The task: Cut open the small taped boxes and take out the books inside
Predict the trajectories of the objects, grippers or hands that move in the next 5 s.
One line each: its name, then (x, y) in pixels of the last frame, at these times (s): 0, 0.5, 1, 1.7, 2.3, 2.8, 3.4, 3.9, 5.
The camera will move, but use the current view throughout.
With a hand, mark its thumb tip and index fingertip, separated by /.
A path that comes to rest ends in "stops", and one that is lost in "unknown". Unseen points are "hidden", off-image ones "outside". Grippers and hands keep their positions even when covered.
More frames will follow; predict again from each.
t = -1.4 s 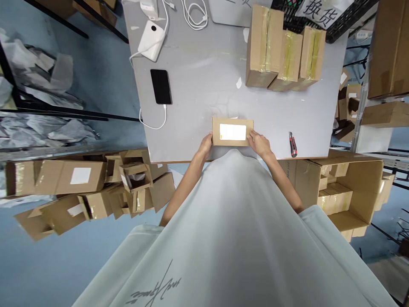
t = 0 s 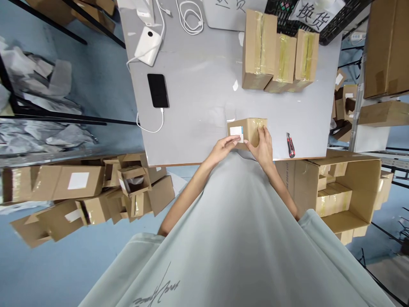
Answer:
small taped cardboard box with white labels: (247, 134) (249, 133) (228, 137) (245, 138) (239, 136) (251, 135) (246, 138) stops
row of three taped cardboard boxes: (280, 55) (280, 55) (280, 55) (280, 55) (280, 55) (280, 55) (280, 55) (280, 55) (298, 60)
left hand: (237, 141)/(239, 137) (232, 137)/(232, 135) (208, 138)/(209, 136) (232, 142)/(230, 137) (229, 143)/(226, 135) (240, 146)/(241, 140) (228, 138)/(226, 138) (237, 86)/(229, 83) unknown
right hand: (246, 138)/(257, 125) (259, 133)/(266, 124) (240, 138)/(241, 135) (256, 141)/(258, 135) (242, 141)/(247, 132) (253, 138)/(266, 127) (257, 139)/(258, 136) (280, 90)/(302, 88) (306, 85)/(319, 77)

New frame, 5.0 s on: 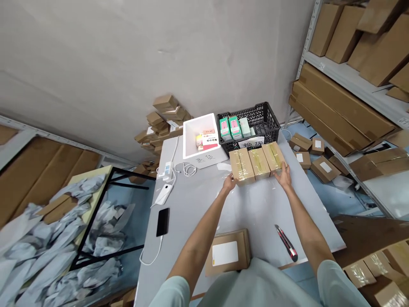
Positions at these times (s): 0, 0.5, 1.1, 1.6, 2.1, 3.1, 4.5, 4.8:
small taped cardboard box with white labels: (228, 252) (228, 252) (229, 254) (216, 257) (213, 263) (212, 264) (223, 256) (222, 257)
red and black utility knife: (287, 244) (287, 244) (252, 242) (241, 257) (232, 255) (208, 270) (244, 254) (250, 250)

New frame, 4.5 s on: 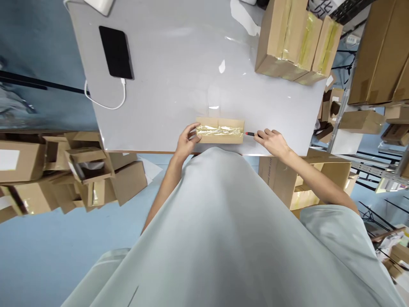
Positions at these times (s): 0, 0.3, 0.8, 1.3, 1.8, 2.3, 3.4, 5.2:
small taped cardboard box with white labels: (220, 130) (218, 131) (206, 130) (230, 129) stops
red and black utility knife: (253, 135) (255, 134) (238, 132) (247, 123) (247, 123) (230, 143) (222, 141) (228, 143)
left hand: (201, 136)/(199, 125) (200, 136)/(196, 125) (178, 129)/(175, 120) (216, 130)/(218, 121) (214, 123)/(215, 121) stops
right hand: (264, 136)/(256, 138) (267, 136)/(259, 135) (232, 130)/(236, 132) (243, 129)/(245, 118) (246, 128)/(247, 118) (227, 150)/(230, 136) (222, 148)/(223, 133) (229, 149)/(229, 136)

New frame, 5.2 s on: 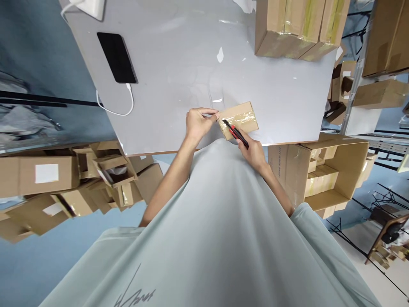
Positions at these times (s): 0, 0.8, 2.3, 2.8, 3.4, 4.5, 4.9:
small taped cardboard box with white labels: (238, 120) (239, 120) (240, 120) (241, 120) (241, 123) (211, 122) (223, 119)
red and black utility knife: (236, 134) (230, 132) (262, 130) (259, 125) (262, 136) (241, 125) (252, 114)
left hand: (218, 116)/(218, 113) (218, 116)/(219, 113) (250, 137)/(256, 121) (248, 139)/(257, 121) (252, 140)/(258, 126) (197, 141)/(186, 121) (206, 128)/(204, 124)
right hand: (238, 140)/(236, 127) (233, 140)/(230, 127) (261, 138)/(265, 125) (259, 141)/(262, 123) (262, 151)/(266, 133) (239, 123)/(240, 128) (252, 117)/(249, 117)

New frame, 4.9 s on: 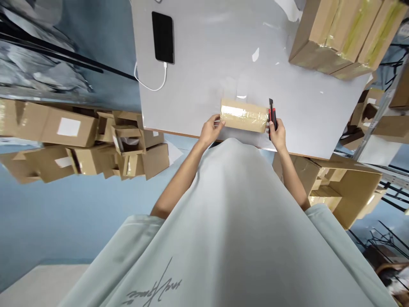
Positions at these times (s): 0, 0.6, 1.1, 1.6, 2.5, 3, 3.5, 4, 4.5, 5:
small taped cardboard box with white labels: (243, 116) (242, 117) (239, 115) (240, 116) (241, 118) (236, 119) (261, 121) stops
red and black utility knife: (272, 118) (241, 115) (235, 116) (242, 117) (287, 123) (267, 123) (279, 121) (279, 127) (254, 129) (251, 125)
left hand: (225, 121)/(224, 116) (226, 122)/(229, 106) (228, 123)/(230, 108) (228, 122)/(230, 108) (225, 119)/(222, 107) (216, 117)/(211, 104) unknown
right hand: (271, 120)/(268, 120) (243, 118)/(245, 115) (236, 118)/(242, 117) (246, 118)/(247, 120) (282, 126)/(282, 127) (262, 120)/(261, 125) (276, 123)/(279, 115) (268, 131)/(277, 119) (252, 135)/(256, 122) (248, 132)/(254, 121)

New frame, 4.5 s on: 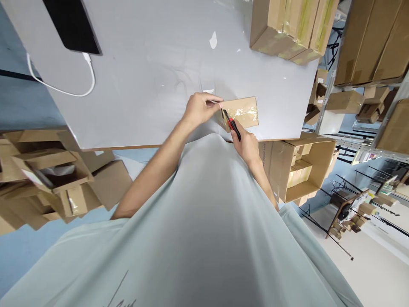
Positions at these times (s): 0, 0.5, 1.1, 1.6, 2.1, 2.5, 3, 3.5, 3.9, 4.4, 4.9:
small taped cardboard box with white labels: (239, 113) (239, 114) (239, 114) (239, 116) (237, 111) (236, 111) (237, 112) (237, 116) (237, 116) (238, 114) (225, 113)
red and black utility knife: (232, 125) (228, 121) (229, 127) (263, 127) (261, 123) (259, 121) (256, 119) (259, 136) (259, 128) (259, 135) hidden
left hand: (222, 105)/(224, 102) (222, 105)/(223, 101) (220, 104)/(223, 103) (227, 105)/(228, 98) (249, 129)/(253, 115) (249, 128)/(252, 115) (253, 126)/(256, 114) (254, 132)/(258, 124) (254, 134)/(258, 122) (253, 131)/(257, 119) (224, 132)/(217, 97)
right hand: (233, 132)/(232, 118) (227, 129)/(230, 117) (235, 137)/(233, 129) (261, 132)/(262, 122) (261, 128)/(260, 116) (259, 124)/(258, 113) (256, 128)/(260, 115) (259, 143)/(263, 134) (258, 135)/(262, 124) (259, 141)/(262, 132) unknown

